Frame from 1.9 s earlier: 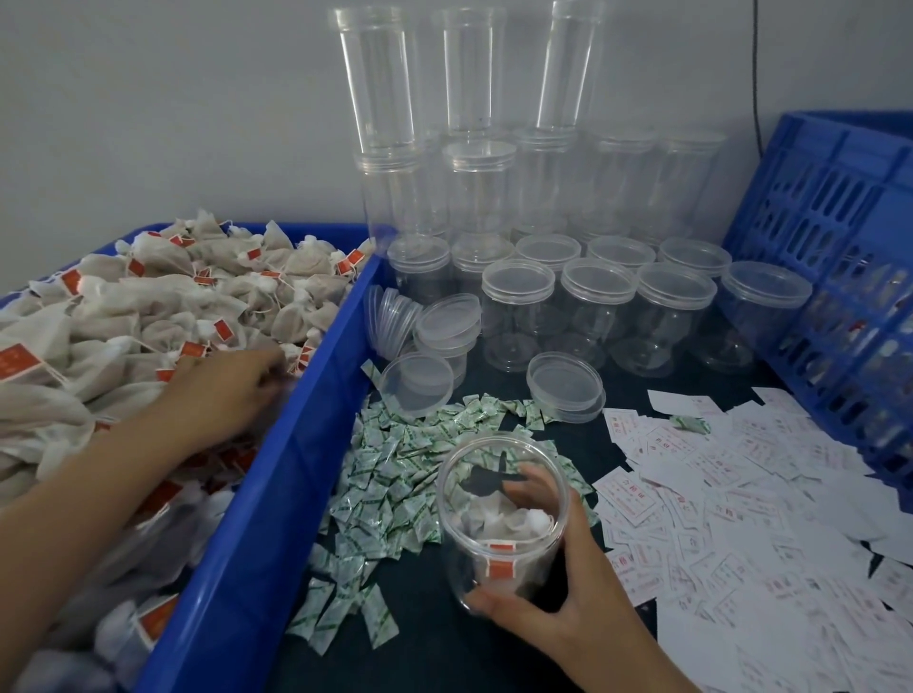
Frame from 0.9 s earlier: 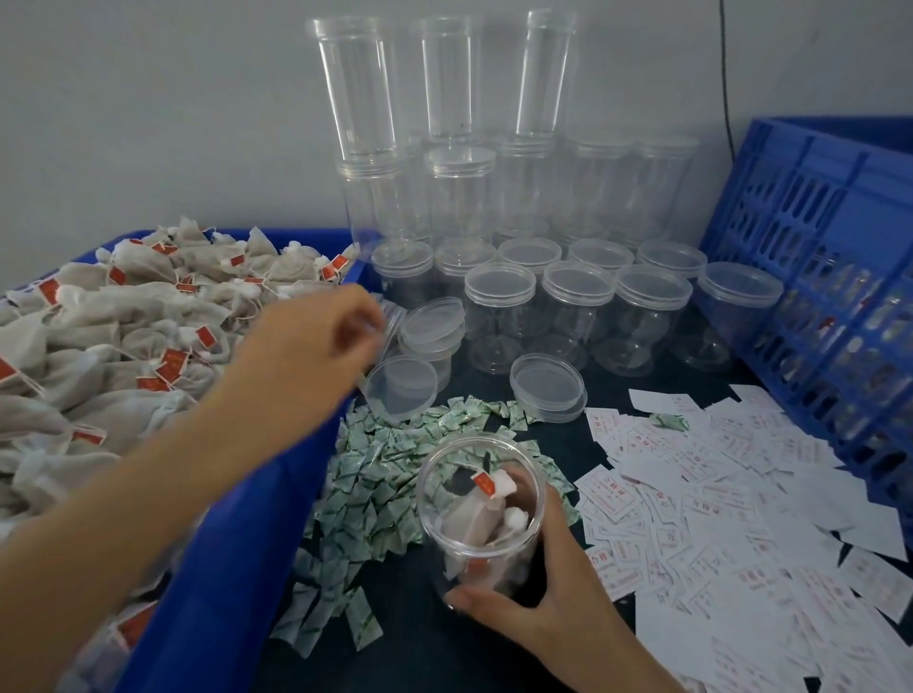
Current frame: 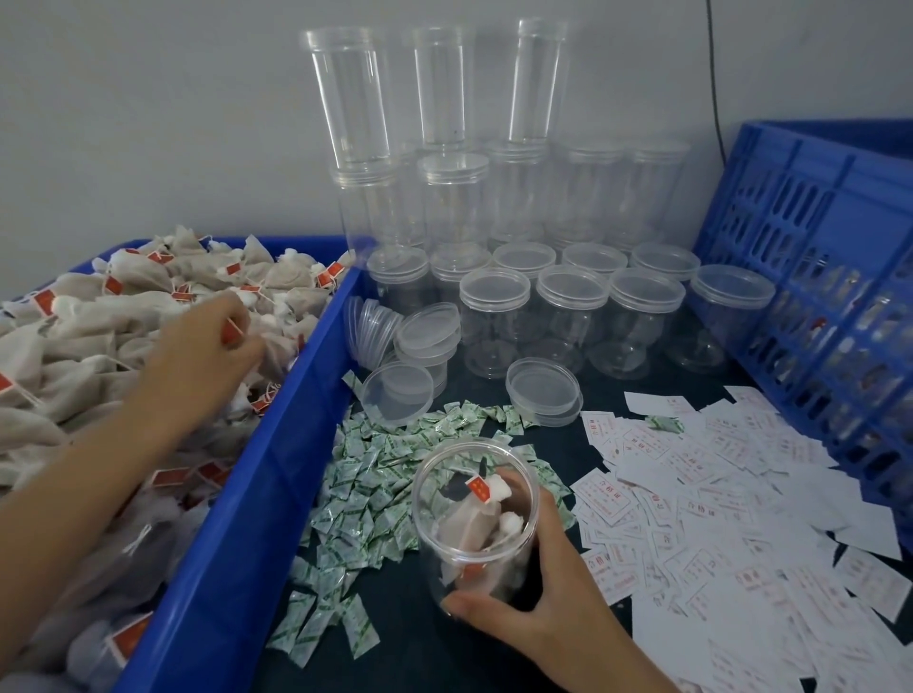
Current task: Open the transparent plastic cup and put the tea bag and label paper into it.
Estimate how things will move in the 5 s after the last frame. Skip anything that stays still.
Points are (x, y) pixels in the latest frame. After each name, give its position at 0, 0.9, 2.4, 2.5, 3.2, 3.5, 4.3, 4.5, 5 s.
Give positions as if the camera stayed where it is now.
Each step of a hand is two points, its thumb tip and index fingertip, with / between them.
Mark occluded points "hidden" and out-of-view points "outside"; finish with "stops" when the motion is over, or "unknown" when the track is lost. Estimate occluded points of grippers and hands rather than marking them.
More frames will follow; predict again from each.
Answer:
transparent plastic cup: (476, 526) (479, 533) (466, 519) (466, 519) (466, 520) (465, 521) (467, 518) (466, 518) (458, 520)
white printed label paper: hidden hidden hidden hidden hidden hidden (624, 544) (628, 484) hidden
left hand: (258, 334)/(245, 337) (560, 549)/(487, 407) (540, 568)/(461, 438) (541, 569)/(461, 441) (539, 567)/(456, 437) (542, 566)/(460, 441) (539, 566)/(460, 438) (542, 568)/(458, 440) (537, 559)/(465, 439)
right hand: (442, 622)/(490, 465) (527, 602)/(481, 480) (580, 554)/(579, 468) (581, 586)/(613, 484) (637, 542)/(633, 543) (609, 554)/(619, 528) (633, 518)/(634, 526) (639, 487)/(629, 487) (486, 500)/(477, 512)

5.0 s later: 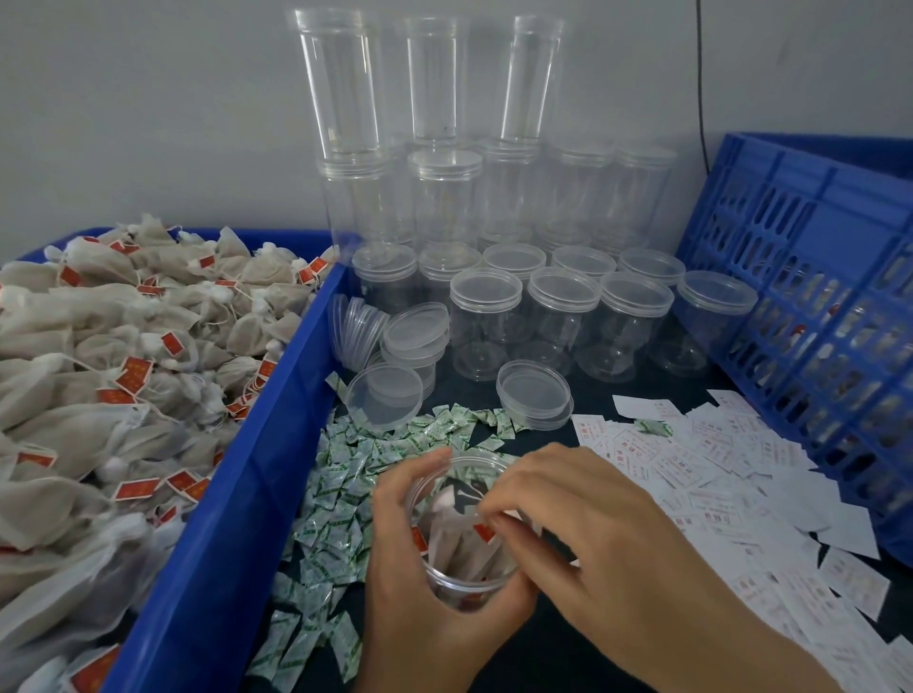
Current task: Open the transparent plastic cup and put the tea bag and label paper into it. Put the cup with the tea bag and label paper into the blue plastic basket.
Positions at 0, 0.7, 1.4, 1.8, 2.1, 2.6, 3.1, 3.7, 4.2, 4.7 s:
transparent plastic cup: (464, 534) (493, 498) hidden hidden hidden outside outside outside hidden hidden
left hand: (549, 575)/(469, 448) (585, 539)/(494, 403) unknown
right hand: (493, 513)/(481, 525) (535, 494)/(497, 520) unknown

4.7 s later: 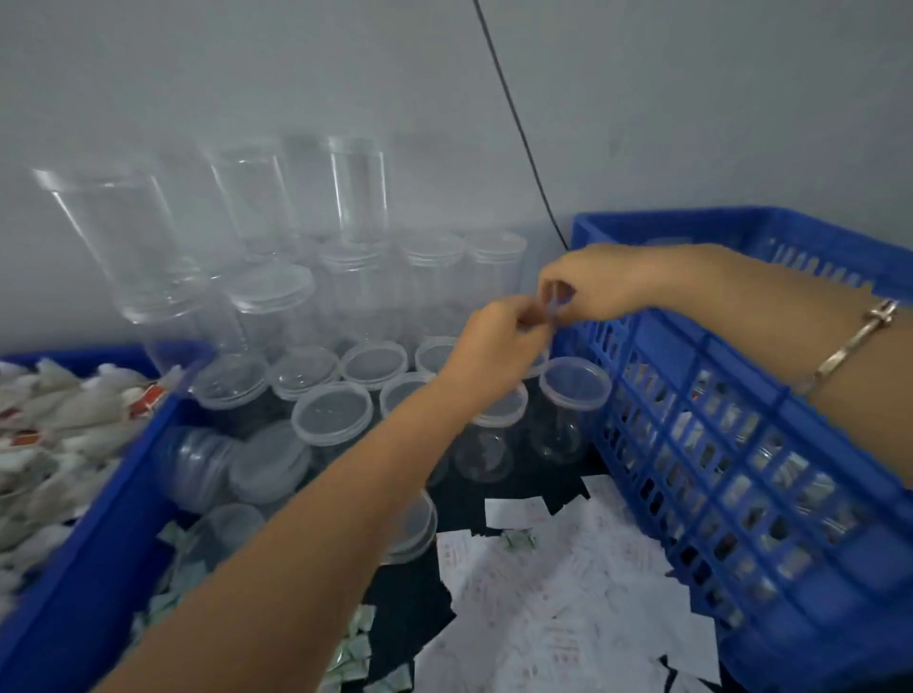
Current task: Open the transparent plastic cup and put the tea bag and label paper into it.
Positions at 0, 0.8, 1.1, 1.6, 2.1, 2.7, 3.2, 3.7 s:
transparent plastic cup: (568, 413) (574, 425) (455, 562) outside outside outside outside outside
round clear plastic lid: (575, 381) (566, 387) (436, 528) outside outside outside outside outside
left hand: (538, 326)/(545, 325) (400, 457)/(414, 454) outside/(400, 532) outside outside outside outside outside
right hand: (550, 323)/(545, 305) (528, 423)/(570, 361) (346, 582)/(451, 495) outside outside outside outside outside

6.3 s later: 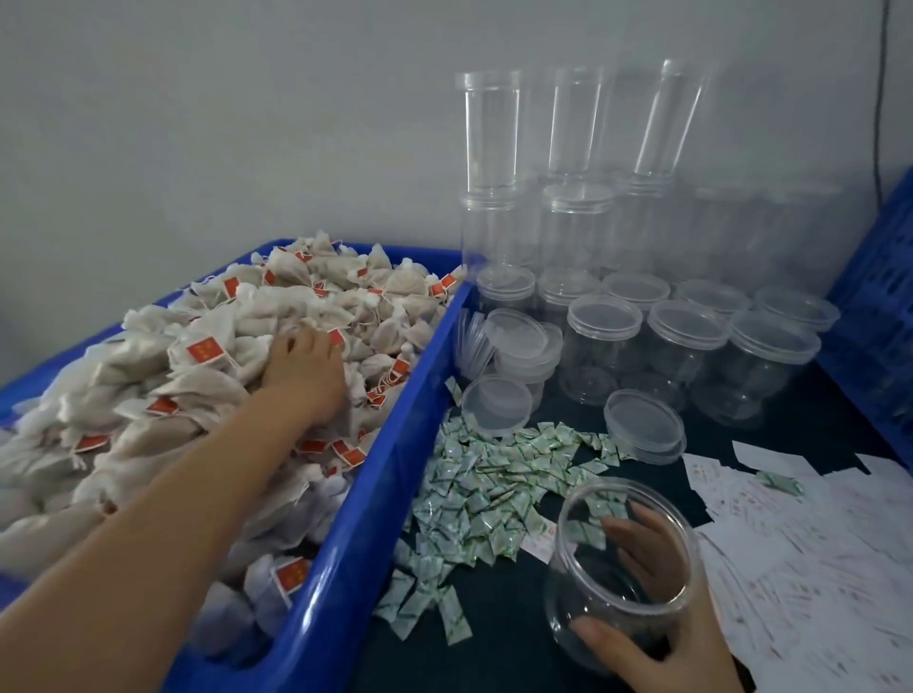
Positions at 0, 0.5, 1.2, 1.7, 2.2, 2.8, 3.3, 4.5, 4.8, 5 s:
transparent plastic cup: hidden hidden (621, 592) (618, 575) stops
tea bag with red tag: hidden hidden (650, 502) (642, 601) (642, 601) (642, 601) (642, 601) hidden hidden hidden
tea bag with red tag: hidden hidden hidden hidden (373, 348) (626, 553) stops
tea bag with red tag: hidden hidden hidden hidden hidden hidden hidden hidden (402, 340) (537, 400)
left hand: (345, 402)/(332, 348) (330, 364)/(312, 326) (665, 499)/(692, 435) (350, 397)/(345, 364) (378, 354)/(368, 342) (490, 346)/(500, 342) (367, 385)/(356, 388) (360, 387)/(354, 393) (411, 313)/(394, 327) (544, 374)/(528, 378)

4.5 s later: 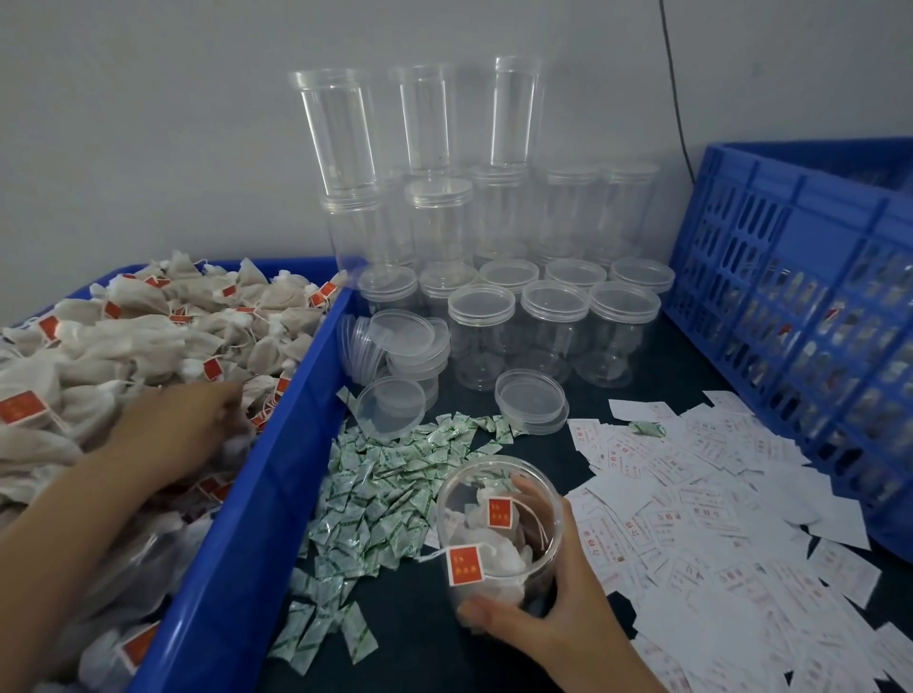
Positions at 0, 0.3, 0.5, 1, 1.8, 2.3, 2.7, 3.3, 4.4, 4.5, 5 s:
tea bag with red tag: hidden (263, 358) (404, 396) (495, 522) (495, 522) hidden hidden hidden hidden hidden hidden
tea bag with red tag: hidden hidden hidden hidden (412, 361) (491, 536) stops
white printed label paper: hidden hidden hidden hidden hidden hidden hidden hidden (585, 568) (585, 568) (588, 491)
left hand: (232, 416)/(222, 424) (266, 327)/(246, 346) (396, 369)/(382, 376) (244, 415)/(250, 409) (393, 340)/(391, 348) (573, 561)/(514, 431) (560, 545)/(521, 455) (563, 545)/(520, 449) (562, 544)/(518, 459) stops
right hand: (448, 621)/(499, 480) (445, 618)/(497, 477) (446, 619)/(496, 477) (451, 620)/(496, 488) (448, 622)/(494, 484) (465, 646)/(490, 484) (507, 479)/(510, 454) (538, 435)/(554, 429) (606, 614)/(586, 587) (608, 625)/(584, 577) (592, 517)/(586, 501)

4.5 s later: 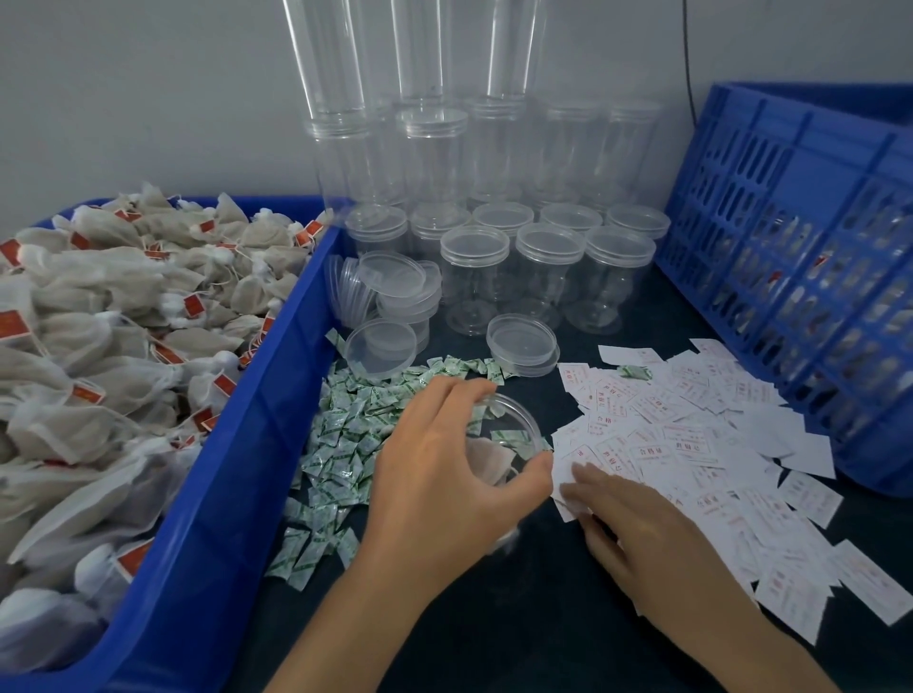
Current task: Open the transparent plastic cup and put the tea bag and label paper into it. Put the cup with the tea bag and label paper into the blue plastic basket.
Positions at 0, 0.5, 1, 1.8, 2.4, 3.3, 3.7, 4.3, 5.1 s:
transparent plastic cup: (502, 469) (500, 470) (498, 469) (498, 469) (496, 464) (893, 149) outside outside (836, 138)
white printed label paper: (573, 494) (579, 424) (599, 425) (626, 374) (505, 453) (736, 263) hidden hidden hidden
left hand: (559, 461)/(518, 387) (563, 462)/(518, 383) (559, 457)/(515, 382) (557, 457)/(514, 382) (565, 477)/(500, 353) unknown
right hand: (592, 547)/(572, 503) (586, 442)/(580, 428) (584, 418)/(603, 427) (636, 371)/(608, 354) (474, 435)/(464, 386) unknown

